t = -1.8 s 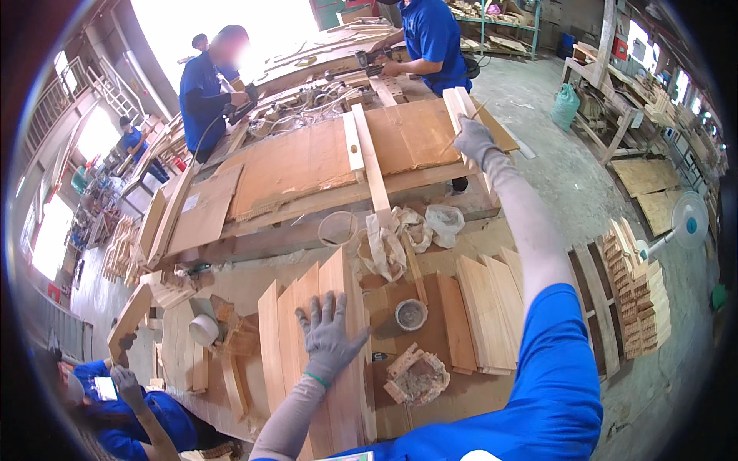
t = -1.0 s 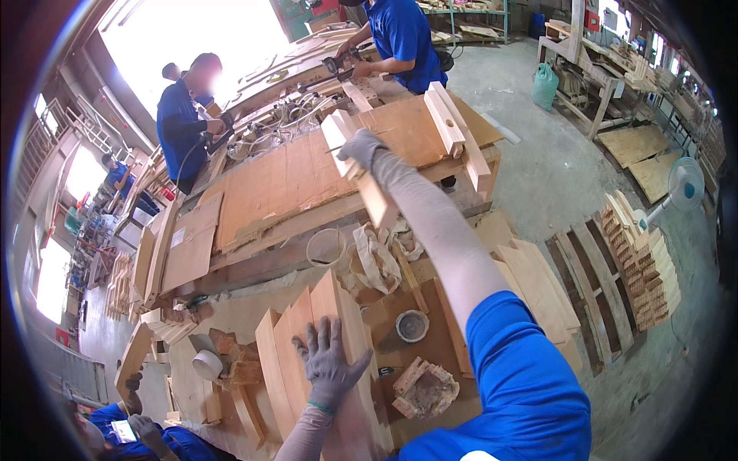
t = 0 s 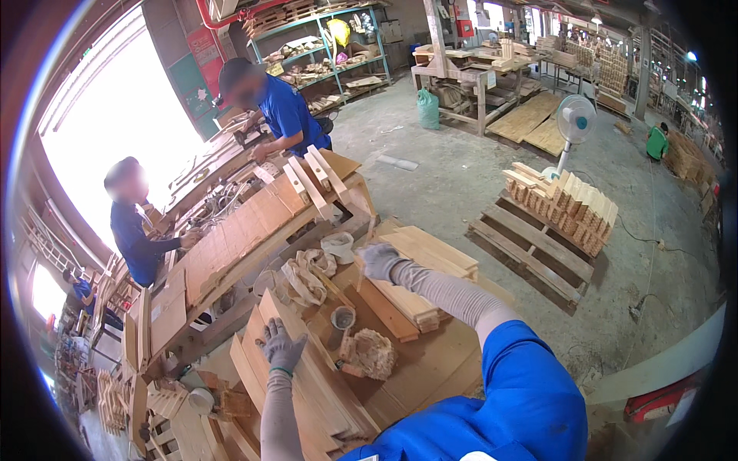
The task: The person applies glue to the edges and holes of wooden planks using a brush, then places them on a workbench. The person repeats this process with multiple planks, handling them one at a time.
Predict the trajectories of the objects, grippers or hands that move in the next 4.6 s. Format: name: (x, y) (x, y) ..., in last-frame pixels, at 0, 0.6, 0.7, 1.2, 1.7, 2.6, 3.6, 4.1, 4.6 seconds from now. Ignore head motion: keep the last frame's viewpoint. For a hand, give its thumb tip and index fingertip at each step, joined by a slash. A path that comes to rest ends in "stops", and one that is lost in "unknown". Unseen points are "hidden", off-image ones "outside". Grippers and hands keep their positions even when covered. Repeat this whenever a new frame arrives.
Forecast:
thin glue brush: (363, 263) (437, 269) (436, 271) (433, 278) (429, 285) (433, 273) stops
left hand: (306, 337)/(277, 320) (316, 368)/(286, 350) (317, 368)/(288, 351) (320, 365)/(292, 352) stops
right hand: (364, 266)/(361, 254) (429, 291)/(429, 284) (429, 291)/(429, 285) (421, 283)/(426, 273) (424, 276)/(426, 270) stops

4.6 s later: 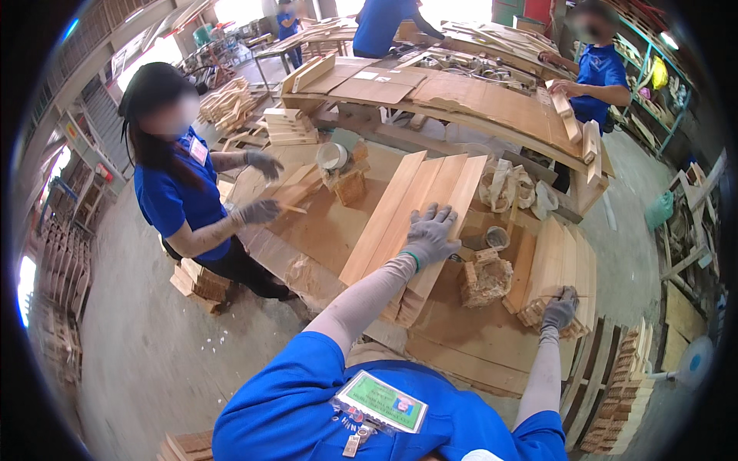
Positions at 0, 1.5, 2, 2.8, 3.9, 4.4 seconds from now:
mitered wooden plank: (447, 225) (450, 223) (423, 222) (426, 229) (417, 226) (419, 226)
left hand: (456, 244)/(452, 212) (456, 236)/(433, 195) (424, 243)/(409, 195) (417, 260)/(400, 214) (384, 231)/(386, 213) (388, 232)/(383, 215)

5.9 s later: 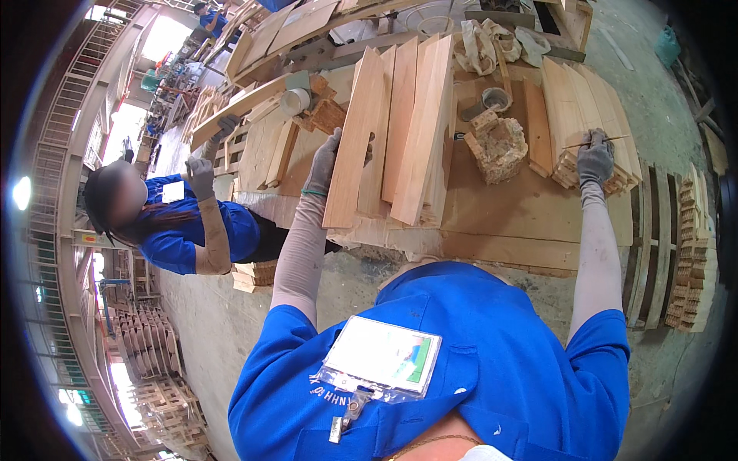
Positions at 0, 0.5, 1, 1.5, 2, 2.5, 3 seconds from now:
mitered wooden plank: (355, 136) (381, 114) (375, 112) (373, 110) (376, 109) (370, 117) (373, 110)
left hand: (337, 130)/(362, 132) (395, 141)/(368, 113) stops

